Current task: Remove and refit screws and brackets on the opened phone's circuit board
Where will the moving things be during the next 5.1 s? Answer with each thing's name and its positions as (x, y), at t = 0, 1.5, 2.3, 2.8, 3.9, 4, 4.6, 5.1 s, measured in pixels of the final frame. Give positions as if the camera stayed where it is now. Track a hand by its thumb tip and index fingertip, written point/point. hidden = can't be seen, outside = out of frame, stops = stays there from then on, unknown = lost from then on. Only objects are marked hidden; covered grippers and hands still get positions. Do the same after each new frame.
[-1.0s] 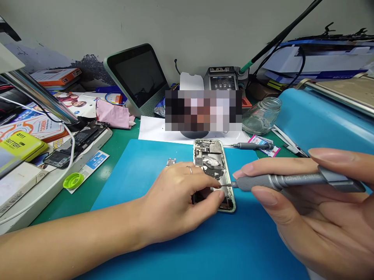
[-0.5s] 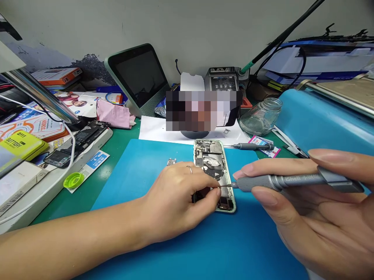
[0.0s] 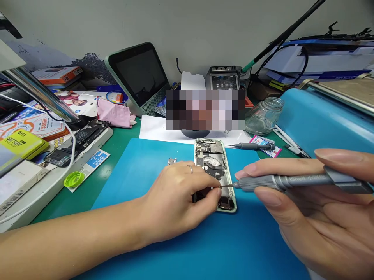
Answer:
silver-grey precision screwdriver: (295, 183) (285, 173) (265, 167) (257, 170) (236, 187) (236, 188) (229, 181) (223, 182)
left hand: (218, 185)/(221, 193) (217, 194)/(216, 192) outside/(220, 203) outside/(215, 201) (230, 273)/(213, 204) (231, 276)/(213, 204) (229, 278)/(216, 203) (231, 279)/(213, 206)
right hand: (257, 177)/(315, 145) (254, 175)/(313, 131) (244, 174)/(281, 136) (243, 175)/(265, 133) (225, 190)/(231, 156) (225, 190)/(230, 155) (228, 190)/(233, 149) (223, 191)/(219, 152)

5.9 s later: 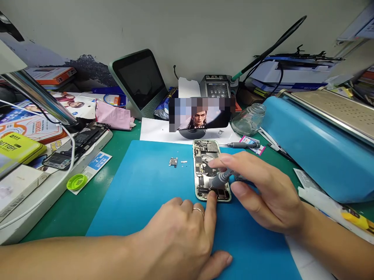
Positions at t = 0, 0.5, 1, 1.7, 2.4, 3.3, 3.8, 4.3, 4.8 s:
left hand: (228, 256)/(213, 197) (229, 256)/(212, 199) (230, 255)/(213, 196) (227, 255)/(213, 197) (242, 254)/(211, 200) (231, 257)/(209, 207) (238, 254)/(209, 207) (230, 255)/(208, 205) (230, 253)/(210, 202)
right hand: (233, 180)/(217, 156) (230, 181)/(215, 157) (226, 178)/(212, 156) (218, 181)/(217, 159) (225, 187)/(216, 165) (220, 187)/(211, 162) (219, 187)/(211, 158) (222, 187)/(210, 162) (222, 188)/(214, 164)

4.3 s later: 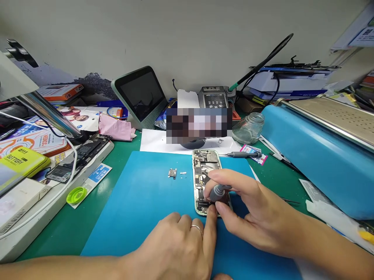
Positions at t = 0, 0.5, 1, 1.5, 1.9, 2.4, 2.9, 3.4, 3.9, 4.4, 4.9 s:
silver-grey precision screwdriver: (218, 191) (218, 193) (218, 194) (218, 193) (218, 194) (221, 193) (240, 177) (281, 160) (303, 148) (278, 147) (245, 173)
left hand: outside/(208, 221) (233, 278)/(210, 217) (230, 270)/(209, 218) (231, 272)/(210, 219) (242, 270)/(213, 216) (240, 270)/(213, 217) (233, 271)/(215, 210) (230, 271)/(220, 212) (232, 276)/(222, 211) (237, 279)/(219, 203) (228, 257)/(210, 242)
right hand: (220, 202)/(204, 177) (220, 203)/(208, 179) (220, 202)/(207, 184) (222, 204)/(210, 182) (221, 201)/(208, 181) (221, 202)/(212, 176) (230, 185)/(252, 146) (260, 160)/(299, 130) (272, 150)/(357, 98) (248, 151)/(294, 108) (230, 177)/(241, 143)

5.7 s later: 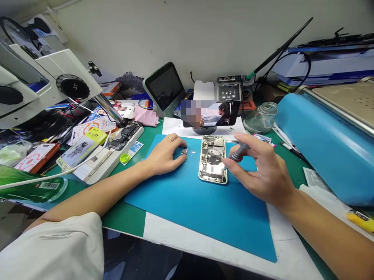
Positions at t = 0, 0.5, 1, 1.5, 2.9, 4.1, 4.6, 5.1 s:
silver-grey precision screwdriver: (237, 154) (239, 151) (233, 151) (222, 158) (212, 182) (212, 177) stops
small square metal bracket: (185, 152) (191, 152) (200, 153) (203, 156) (201, 163) stops
left hand: (184, 154)/(186, 148) (187, 145)/(185, 152) (201, 152)/(195, 160) (201, 153)/(191, 163) (202, 158)/(190, 169) (198, 161)/(193, 170) stops
right hand: (225, 159)/(233, 132) (227, 157)/(234, 129) (224, 155)/(230, 127) (223, 158)/(211, 153) (211, 171)/(200, 170) (213, 166)/(206, 169) stops

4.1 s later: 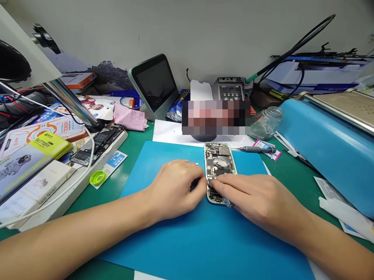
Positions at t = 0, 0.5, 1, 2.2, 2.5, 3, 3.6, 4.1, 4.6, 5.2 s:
silver-grey precision screwdriver: (227, 201) (227, 203) (228, 201) (229, 203) (230, 202) (233, 199) (237, 195) (267, 171) (300, 154) (319, 149)
left hand: (204, 178)/(199, 190) (205, 180)/(200, 190) (205, 180)/(201, 190) (204, 180)/(201, 190) (205, 181)/(202, 190) (208, 188)/(213, 195) (208, 188)/(212, 195) (202, 193)/(214, 193) (204, 192)/(211, 195) (204, 188)/(214, 188)

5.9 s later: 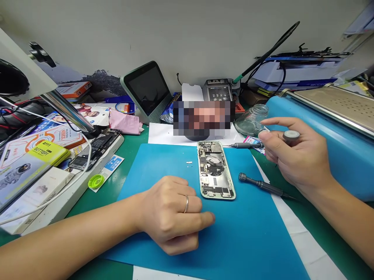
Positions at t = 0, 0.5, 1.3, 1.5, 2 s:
silver-grey precision screwdriver: (288, 139) (286, 140) (285, 149) (284, 150) (269, 154)
left hand: (198, 222)/(215, 225) (197, 218)/(221, 224) (179, 165)/(195, 174) (181, 166)/(195, 176) (185, 171)/(199, 181)
right hand: (256, 132)/(260, 124) (255, 134)/(257, 128) (360, 116)/(257, 125) (367, 115)/(257, 125) (287, 140)/(260, 161)

